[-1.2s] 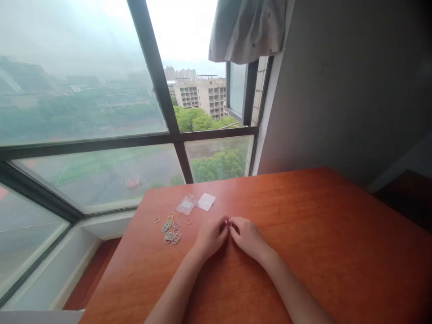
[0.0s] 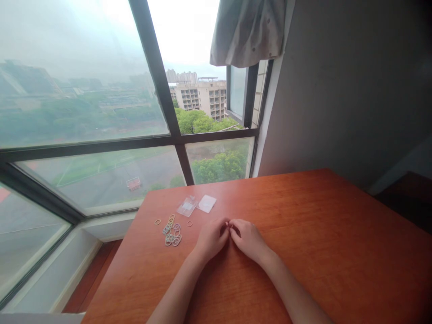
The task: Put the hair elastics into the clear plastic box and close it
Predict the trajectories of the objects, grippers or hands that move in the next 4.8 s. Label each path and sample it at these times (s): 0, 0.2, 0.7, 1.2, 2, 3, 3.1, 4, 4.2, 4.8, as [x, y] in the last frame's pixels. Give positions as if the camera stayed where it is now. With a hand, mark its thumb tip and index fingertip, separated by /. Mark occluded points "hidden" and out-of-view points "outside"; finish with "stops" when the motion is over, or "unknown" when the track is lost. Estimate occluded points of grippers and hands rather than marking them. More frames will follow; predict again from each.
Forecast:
clear plastic box: [187, 206] [187, 206] [187, 206] [187, 206] [187, 206] [187, 206] [187, 206] [229, 211] [230, 211] [222, 212]
clear plastic lid: [207, 203] [207, 203] [207, 203] [207, 203] [207, 203] [207, 203] [207, 203] [246, 211] [247, 211] [240, 211]
pile of pastel hair elastics: [172, 232] [172, 232] [172, 232] [172, 232] [172, 232] [173, 235] [175, 235] [215, 245] [216, 246] [215, 249]
left hand: [227, 229]/[232, 228] [227, 229]/[232, 228] [227, 229]/[232, 228] [227, 229]/[232, 227] [227, 229]/[232, 227] [172, 210]/[172, 205] [180, 210]/[179, 204] [225, 229]/[228, 212] [226, 229]/[229, 212] [213, 222]/[216, 214]
right hand: [233, 229]/[228, 231] [233, 229]/[228, 231] [233, 229]/[229, 231] [233, 229]/[229, 231] [233, 229]/[228, 231] [232, 229]/[227, 230] [232, 229]/[227, 230] [242, 221]/[239, 218] [244, 221]/[241, 218] [241, 225]/[232, 219]

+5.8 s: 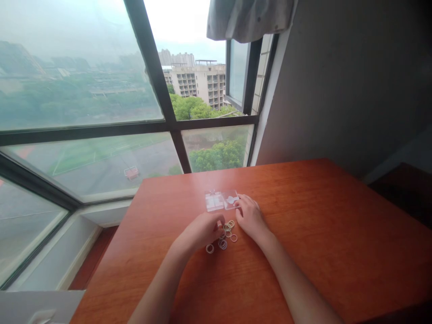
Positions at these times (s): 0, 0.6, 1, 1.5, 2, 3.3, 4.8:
left hand: [220, 231]/[224, 230] [212, 243]/[217, 234] [212, 215]/[216, 207] [216, 214]/[219, 214] [215, 222]/[217, 220] [216, 243]/[218, 232] [215, 227]/[218, 230]
right hand: [240, 210]/[235, 208] [231, 226]/[229, 226] [235, 214]/[231, 209] [240, 213]/[238, 214] [235, 228]/[231, 227] [233, 226]/[233, 226] [240, 229]/[236, 230]

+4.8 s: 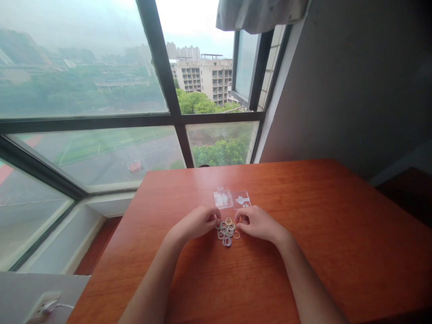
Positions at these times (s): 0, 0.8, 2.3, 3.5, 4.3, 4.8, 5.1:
pale green hair elastic: hidden [218, 218] [219, 197] hidden hidden hidden hidden
pale blue hair elastic: hidden hidden hidden [219, 225] [219, 223] [224, 212] [227, 206]
left hand: [217, 221]/[220, 225] [216, 220]/[217, 222] [218, 202]/[220, 203] [213, 198]/[214, 196] [213, 199]/[215, 198] [216, 200]/[218, 199] [227, 209]/[228, 210]
right hand: [242, 225]/[238, 226] [235, 227]/[234, 228] [233, 212]/[230, 209] [233, 214]/[228, 205] [222, 225]/[220, 224] [227, 213]/[226, 215] [230, 207]/[229, 209]

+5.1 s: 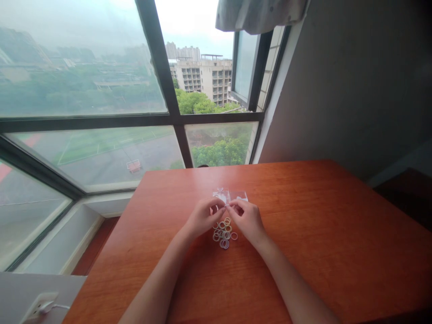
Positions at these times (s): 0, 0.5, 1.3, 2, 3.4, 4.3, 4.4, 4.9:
pale blue hair elastic: [225, 206] [213, 193] hidden hidden hidden hidden hidden hidden
pale green hair elastic: hidden hidden [222, 225] [221, 226] [214, 194] hidden hidden hidden
left hand: [225, 209]/[227, 210] [210, 194]/[211, 195] [211, 199]/[213, 197] [211, 199]/[214, 197] [211, 195]/[211, 195] [211, 198]/[213, 197] stops
right hand: [229, 207]/[228, 210] [227, 211]/[226, 212] [225, 224]/[223, 223] [225, 226]/[223, 227] [228, 210]/[226, 211] [224, 229]/[220, 229] [225, 230]/[219, 230] [224, 224]/[222, 227]

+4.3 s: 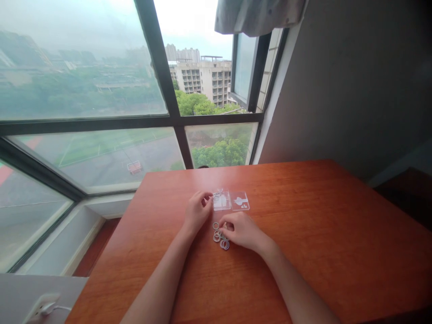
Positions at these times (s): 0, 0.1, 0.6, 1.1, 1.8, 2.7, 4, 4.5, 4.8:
pale blue hair elastic: [219, 229] [219, 230] [220, 226] [229, 204] [215, 193] hidden hidden hidden hidden
pale green hair elastic: hidden hidden [216, 226] [216, 226] [216, 226] [217, 225] [223, 201] [214, 194] hidden
left hand: [211, 199]/[213, 198] [211, 199]/[213, 198] [211, 199]/[213, 198] [226, 206]/[228, 208] [213, 195]/[213, 192] [212, 198]/[213, 197] [221, 204]/[224, 205] [211, 196]/[212, 194] [210, 197]/[213, 195]
right hand: [224, 230]/[220, 230] [225, 231]/[219, 231] [224, 225]/[222, 227] [233, 204]/[233, 206] [229, 209]/[228, 211] [219, 227]/[218, 225] [231, 207]/[231, 209] [229, 211]/[228, 214] [224, 226]/[223, 227]

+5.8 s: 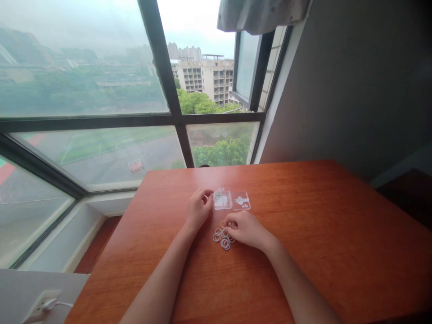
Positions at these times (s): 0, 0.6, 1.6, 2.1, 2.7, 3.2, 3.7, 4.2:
pale green hair elastic: [225, 227] [230, 204] [216, 194] [218, 193] hidden hidden hidden hidden
pale green hair elastic: hidden hidden [224, 233] [224, 233] [223, 232] [223, 224] [231, 205] [216, 192]
left hand: [211, 197]/[214, 195] [226, 205]/[228, 208] [214, 195]/[214, 199] [212, 193]/[212, 195] [213, 194]/[213, 195] [213, 196]/[215, 197] [230, 207]/[230, 210] [214, 193]/[214, 196]
right hand: [229, 228]/[225, 229] [235, 206]/[234, 207] [235, 206]/[233, 207] [231, 214]/[227, 214] [226, 231]/[223, 232] [226, 222]/[225, 224] [234, 206]/[234, 207] [234, 208]/[232, 207]

